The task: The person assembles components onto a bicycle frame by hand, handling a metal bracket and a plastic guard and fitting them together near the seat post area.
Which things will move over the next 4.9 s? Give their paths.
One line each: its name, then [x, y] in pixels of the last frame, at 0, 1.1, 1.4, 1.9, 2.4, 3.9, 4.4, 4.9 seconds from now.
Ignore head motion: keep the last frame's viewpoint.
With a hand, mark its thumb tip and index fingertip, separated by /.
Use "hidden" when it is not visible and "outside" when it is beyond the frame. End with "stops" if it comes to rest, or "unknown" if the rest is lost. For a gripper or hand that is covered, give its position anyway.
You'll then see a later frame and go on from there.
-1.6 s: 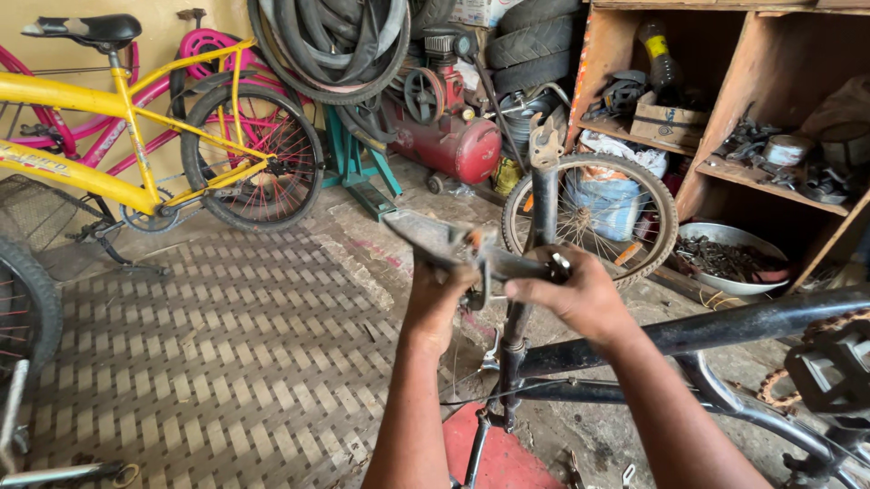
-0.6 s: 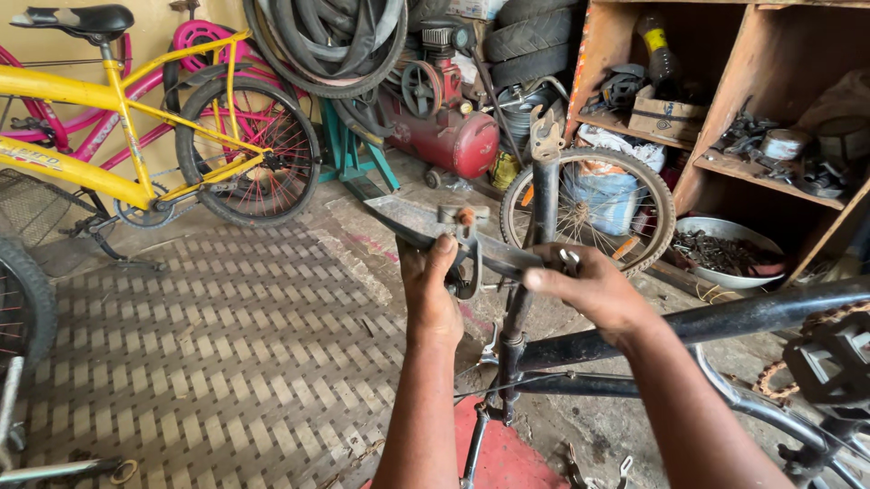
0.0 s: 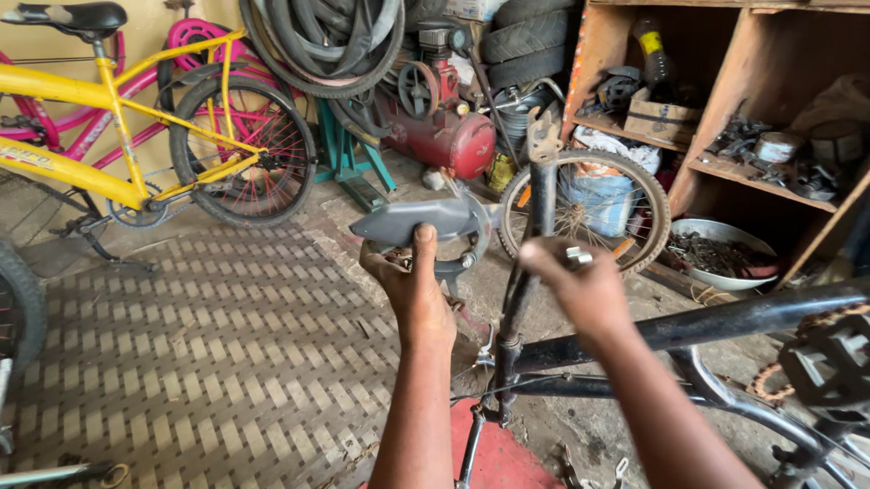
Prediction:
black plastic mudguard: [419, 223] [418, 256] [392, 263] [417, 267] [437, 267] [395, 269] [380, 275] [387, 272]
metal brake caliper: [459, 258] [441, 282] [417, 282] [414, 292] [427, 289] [429, 283] [415, 295] [413, 295]
small steel wrench: [578, 257] [544, 268] [518, 352] [515, 358] [495, 350] [538, 361] hidden hidden
brake pad with rusty bolt: [440, 179] [429, 242] [393, 236] [372, 249] [396, 241] [405, 233] [398, 239] [407, 243]
left hand: [425, 231]/[379, 224] [397, 247]/[380, 220] [364, 252]/[362, 236] [343, 269]/[371, 251] [377, 263]/[415, 256] [408, 251]/[407, 242] [396, 259]/[395, 249] [399, 263]/[400, 253]
right hand: [524, 254]/[529, 252] [511, 266]/[510, 261] [490, 299]/[484, 317] [493, 324]/[486, 318] [466, 286]/[467, 288] [498, 305]/[491, 310] outside outside/[503, 480]

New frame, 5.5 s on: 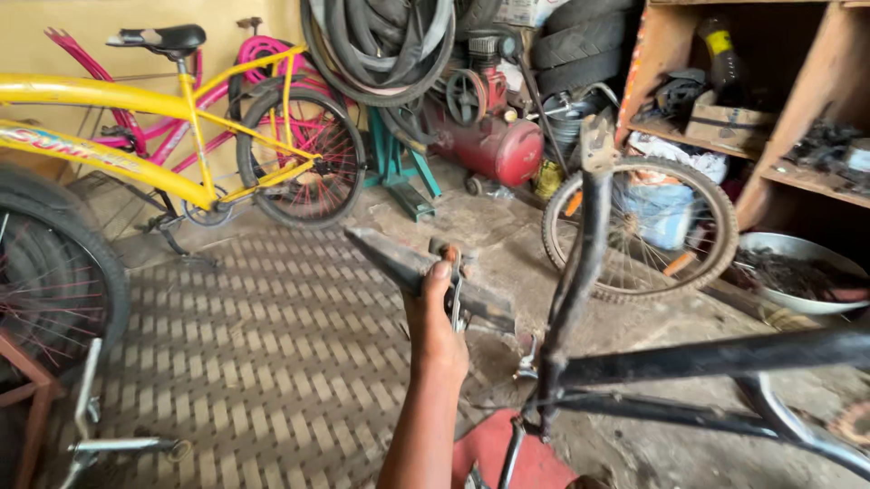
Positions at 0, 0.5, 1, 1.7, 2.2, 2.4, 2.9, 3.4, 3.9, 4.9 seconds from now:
black plastic mudguard: [424, 278] [430, 276] [439, 275] [475, 282] [527, 369] [531, 375] [516, 349] [510, 343] [506, 358] [512, 363]
metal brake caliper: [455, 299] [476, 306] [501, 307] [521, 317] [471, 321] [474, 325] [460, 301] [459, 300] [450, 301] [455, 317]
small steel wrench: hidden [560, 291] [513, 271] [549, 271] [565, 281] [572, 289] [563, 276] [562, 279] stops
brake pad with rusty bolt: [451, 254] [479, 255] [498, 263] [536, 251] [539, 267] [538, 268] [538, 263] [539, 264] [530, 278] [527, 273]
left hand: [440, 273]/[440, 257] [474, 268]/[428, 257] [484, 272]/[438, 269] [463, 278]/[451, 263] [423, 266]/[461, 275] [416, 269]/[452, 277] [439, 263]/[452, 293] [448, 269]/[451, 296] [428, 270]/[441, 294] [416, 268]/[439, 283]
right hand: [546, 433]/[543, 429] [576, 311]/[570, 307] [520, 285]/[519, 273] [555, 260]/[553, 273] [565, 264]/[559, 269] [566, 265]/[555, 267] [562, 282]/[554, 275] [560, 291]/[560, 308] [552, 297]/[548, 280] [557, 290]/[556, 274]

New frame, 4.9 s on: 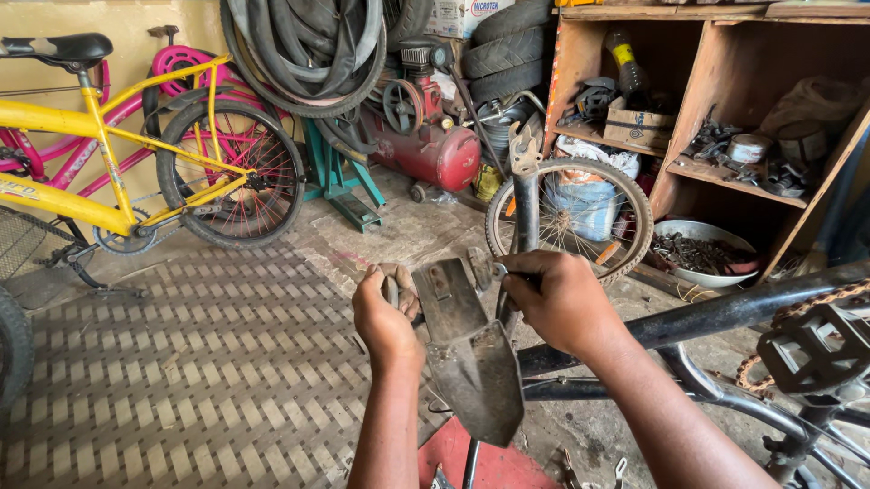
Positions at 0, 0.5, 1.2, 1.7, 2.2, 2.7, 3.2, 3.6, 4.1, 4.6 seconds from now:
black plastic mudguard: [472, 353] [481, 366] [476, 375] [477, 375] [473, 389] [489, 396] [509, 391] [511, 385] [519, 384] [519, 385]
metal brake caliper: [415, 315] [422, 323] [422, 328] [422, 328] [471, 311] [484, 326] stops
small steel wrench: [508, 273] [497, 264] [538, 271] [529, 288] [513, 294] [518, 297] [521, 294] [531, 294] [525, 292] [531, 289]
brake pad with rusty bolt: [480, 268] [472, 255] [482, 270] [477, 269] [468, 288] [479, 303] stops
left hand: [373, 270]/[397, 283] [376, 272]/[407, 284] [374, 269]/[405, 282] [372, 272]/[404, 282] [445, 271]/[460, 307] [467, 282]/[484, 302] stops
right hand: [508, 281]/[506, 266] [500, 276]/[488, 250] [499, 278]/[505, 273] [496, 288]/[494, 271] [489, 296]/[492, 288] [491, 299]/[497, 299] [494, 299]/[496, 292] [502, 295]/[504, 291] stops

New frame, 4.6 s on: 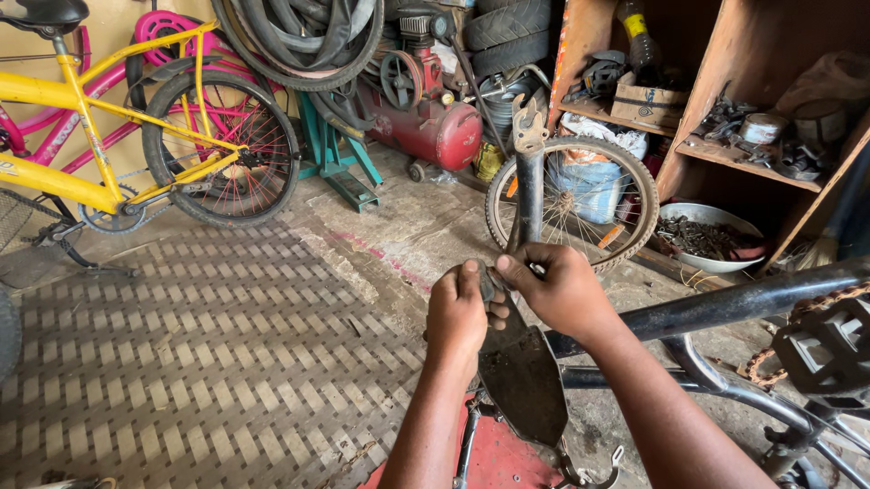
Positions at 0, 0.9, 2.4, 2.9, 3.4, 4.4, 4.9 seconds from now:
black plastic mudguard: [521, 367] [524, 370] [509, 372] [514, 368] [521, 374] [490, 478] [490, 478]
metal brake caliper: [492, 306] [493, 306] [487, 287] [481, 300] [498, 340] [465, 465] [465, 465]
small steel wrench: [536, 269] [532, 272] [526, 276] [517, 279] [538, 352] [525, 335] [543, 324]
brake pad with rusty bolt: [485, 283] [487, 285] [461, 283] [447, 280] [447, 283] [468, 276] [467, 272]
left hand: [471, 261]/[490, 280] [474, 264]/[495, 281] [444, 267]/[473, 274] [428, 271]/[453, 269] [427, 275]/[452, 276] [451, 262]/[473, 270] [454, 251]/[469, 272]
right hand: [502, 271]/[508, 274] [498, 277]/[500, 277] [505, 283]/[497, 269] [495, 280]/[490, 268] [479, 295]/[478, 298] [487, 275]/[490, 271] [502, 259]/[493, 244]

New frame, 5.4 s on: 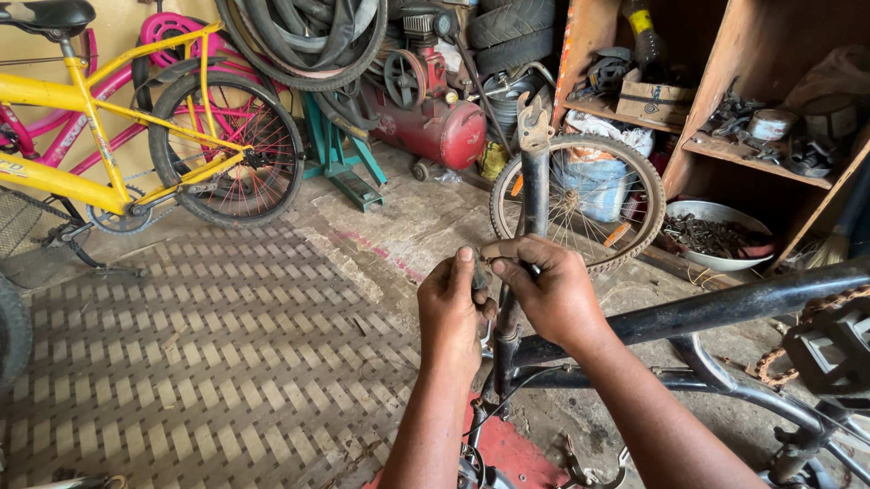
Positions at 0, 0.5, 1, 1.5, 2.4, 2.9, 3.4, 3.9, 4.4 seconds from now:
black plastic mudguard: [498, 478] [498, 478] [498, 478] [498, 478] [491, 472] [501, 412] [483, 299] [480, 262] [492, 267]
metal brake caliper: [470, 465] [470, 465] [470, 465] [470, 465] [465, 461] [469, 411] [489, 338] [487, 300] [456, 263]
left hand: [466, 249]/[478, 274] [478, 247]/[492, 263] [486, 249]/[498, 262] [488, 254]/[489, 256] [443, 443]/[449, 440] [468, 370]/[462, 373] [439, 283]/[452, 295] [468, 262]/[434, 260] [447, 268]/[453, 257]
right hand: [497, 264]/[491, 251] [501, 253]/[505, 259] [505, 250]/[516, 270] [512, 240]/[524, 269] [503, 281]/[515, 282] [508, 306]/[515, 297] [527, 379]/[519, 311] [521, 316]/[520, 284] [519, 324]/[529, 279]

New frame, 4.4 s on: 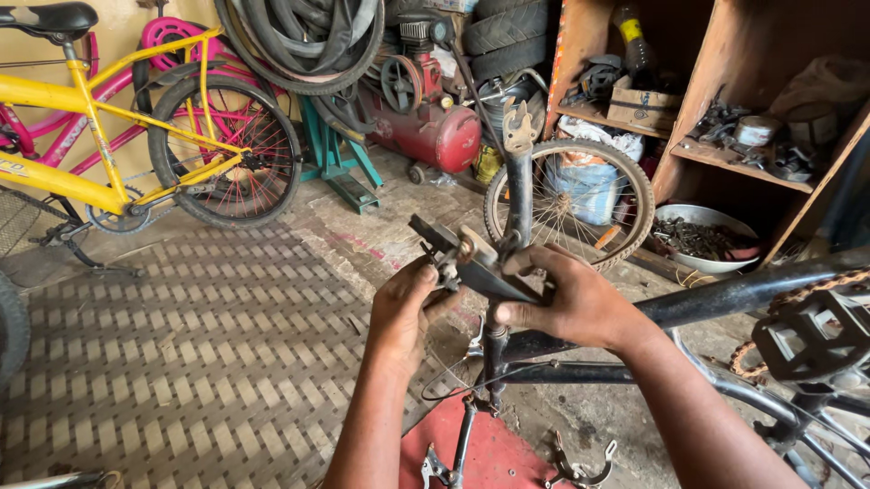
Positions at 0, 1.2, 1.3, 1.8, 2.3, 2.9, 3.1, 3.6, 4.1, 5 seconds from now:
black plastic mudguard: [476, 269] [498, 283] [499, 287] [506, 275] [500, 259] [483, 219] [434, 208] [422, 232] [423, 210] [460, 253]
metal brake caliper: [443, 265] [449, 285] [451, 289] [464, 303] [466, 290] [458, 277] [426, 265] [415, 254] [416, 238] [325, 264]
left hand: [434, 269]/[442, 260] [458, 298]/[444, 296] [459, 302]/[442, 298] [469, 311]/[452, 281] [468, 290]/[457, 273] [440, 268]/[446, 270] [402, 259]/[419, 259] [436, 272]/[404, 257] [430, 263]/[419, 251] [329, 249]/[343, 252]
right hand: [500, 323]/[512, 281] [523, 308]/[514, 272] [524, 307]/[513, 271] [534, 283]/[540, 253] [528, 263]/[540, 234] [516, 259]/[539, 230] [484, 298]/[494, 260] [473, 269]/[476, 264] [473, 262]/[481, 236] [495, 289]/[508, 236]

